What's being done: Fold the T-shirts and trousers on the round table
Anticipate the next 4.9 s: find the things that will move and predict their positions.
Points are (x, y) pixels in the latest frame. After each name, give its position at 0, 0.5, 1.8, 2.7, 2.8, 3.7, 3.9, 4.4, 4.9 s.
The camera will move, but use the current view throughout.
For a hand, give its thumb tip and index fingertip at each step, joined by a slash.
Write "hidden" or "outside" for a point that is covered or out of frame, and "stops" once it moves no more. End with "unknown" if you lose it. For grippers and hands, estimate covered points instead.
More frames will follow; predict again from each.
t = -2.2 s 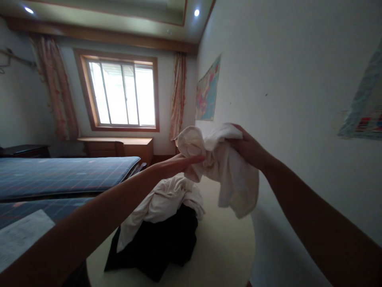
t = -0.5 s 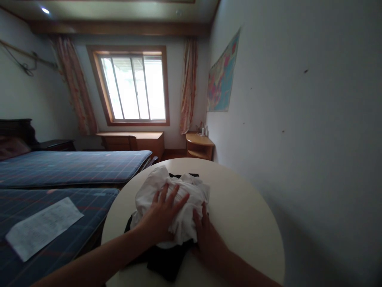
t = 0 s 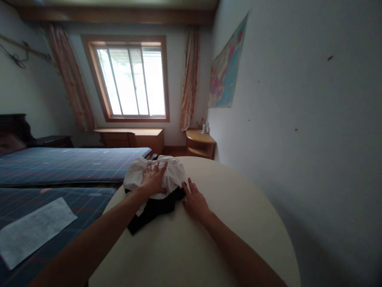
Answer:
white T-shirt: (158, 173) (150, 161) (148, 161) (148, 161) (148, 161) (149, 160) (152, 163) (159, 164) (180, 183)
cream garment: (141, 204) (139, 185) (135, 184) stops
black trousers: (156, 209) (155, 184) (146, 192) stops
left hand: (164, 191)/(166, 163) (161, 170)/(154, 155) (196, 204)/(195, 193) (184, 186)/(182, 176) (175, 179)/(171, 168) (163, 170)/(164, 160) (162, 172)/(152, 160) (169, 172)/(171, 168) (198, 193)/(204, 186)
right hand: (186, 202)/(183, 184) (205, 195)/(208, 189) (200, 203)/(205, 191) (200, 203)/(205, 191) unknown

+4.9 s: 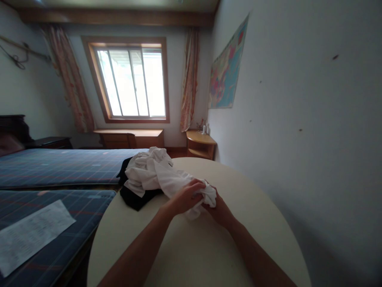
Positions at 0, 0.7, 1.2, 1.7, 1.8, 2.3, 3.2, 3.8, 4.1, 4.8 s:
white T-shirt: (182, 185) (198, 212) (184, 200) (191, 199) (190, 200) (195, 206) (191, 210) (188, 205) (193, 197) (193, 197)
left hand: (202, 196)/(208, 189) (202, 215)/(199, 210) (166, 171)/(167, 172) (187, 200)/(185, 183) (184, 198)/(185, 189) (179, 183)/(179, 177) (183, 203)/(183, 205) (170, 190)/(170, 190) (198, 229)/(197, 216) (182, 199)/(180, 199)
right hand: (201, 202)/(205, 183) (226, 183)/(233, 179) (221, 190)/(221, 195) (216, 201)/(218, 191) (214, 207)/(213, 198) (233, 189)/(232, 188) (226, 192)/(225, 189) (236, 192)/(242, 180) (232, 197)/(238, 192) (235, 194)/(242, 179)

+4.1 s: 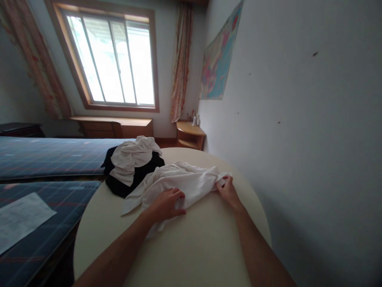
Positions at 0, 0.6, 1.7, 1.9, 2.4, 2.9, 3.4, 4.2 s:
white T-shirt: (181, 184) (180, 184) (182, 180) (182, 181) (183, 180) (185, 182) (185, 182) (187, 195)
left hand: (184, 211)/(184, 201) (171, 185)/(169, 186) (178, 193)/(179, 191) (176, 193)/(179, 191) (175, 189)/(179, 189) (180, 195)/(182, 196) (180, 197)/(182, 198) (178, 224)/(181, 218)
right hand: (217, 183)/(223, 178) (219, 180)/(226, 166) (219, 180)/(222, 170) (230, 177)/(235, 170) (223, 179)/(223, 171) (234, 186)/(231, 178) (197, 202)/(194, 200) (233, 225)/(232, 227)

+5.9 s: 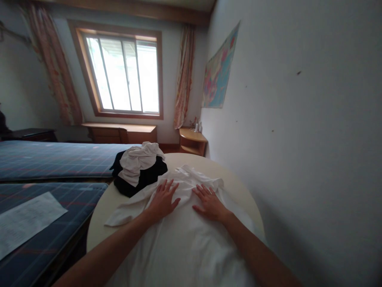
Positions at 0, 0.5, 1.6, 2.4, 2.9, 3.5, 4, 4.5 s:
white T-shirt: (186, 227) (181, 234) (189, 225) (187, 223) (189, 222) (189, 217) (196, 217) (203, 217)
left hand: (178, 199)/(178, 185) (169, 223)/(169, 207) (174, 185)/(171, 173) (173, 195)/(168, 187) (150, 188)/(151, 188) (155, 162)/(158, 161) (182, 190)/(178, 183) (191, 190)/(186, 180)
right hand: (194, 207)/(193, 191) (190, 241)/(191, 214) (223, 187)/(222, 187) (201, 184)/(209, 180) (207, 183)/(214, 179) (210, 184)/(215, 179) (213, 183)/(218, 179) (218, 183)/(223, 179)

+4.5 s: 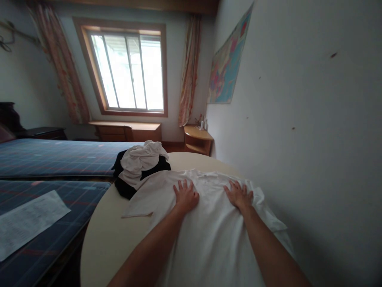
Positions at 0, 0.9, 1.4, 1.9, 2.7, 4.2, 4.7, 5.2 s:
white T-shirt: (209, 223) (199, 227) (194, 226) (173, 221) (185, 219) (182, 221) stops
left hand: (195, 193)/(191, 182) (169, 195)/(166, 185) (144, 175)/(148, 174) (131, 155)/(134, 157) (183, 187)/(180, 180) (190, 193)/(186, 182) (189, 193)/(186, 181) (189, 195)/(190, 184)
right hand: (225, 186)/(231, 182) (225, 189)/(231, 184) (224, 189)/(231, 184) (203, 186)/(212, 181) (218, 187)/(218, 181) (243, 184)/(245, 187) (224, 174)/(222, 178) (218, 198)/(221, 190)

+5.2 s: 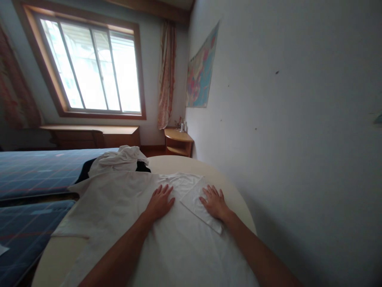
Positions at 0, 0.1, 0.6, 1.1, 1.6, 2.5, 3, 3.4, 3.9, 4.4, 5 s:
white T-shirt: (166, 230) (166, 229) (165, 230) (165, 227) (166, 229) (167, 232) (167, 233) (166, 232) (166, 232) (166, 238) (171, 243)
left hand: (172, 199)/(173, 188) (173, 200)/(173, 189) (173, 199)/(173, 189) (173, 199)/(173, 188) (175, 202)/(176, 192) (181, 200)/(184, 201) (182, 207)/(187, 203) (182, 207)/(188, 199) (182, 207)/(187, 200) (183, 208)/(186, 196) (186, 210)/(187, 198)
right hand: (200, 197)/(203, 189) (192, 204)/(195, 192) (189, 203)/(189, 203) (185, 207)/(184, 199) (183, 217)/(181, 200) (208, 197)/(204, 195) (199, 199)/(200, 191) (200, 187)/(201, 182) (202, 182)/(202, 178) (196, 207)/(200, 194) (195, 204)/(199, 190)

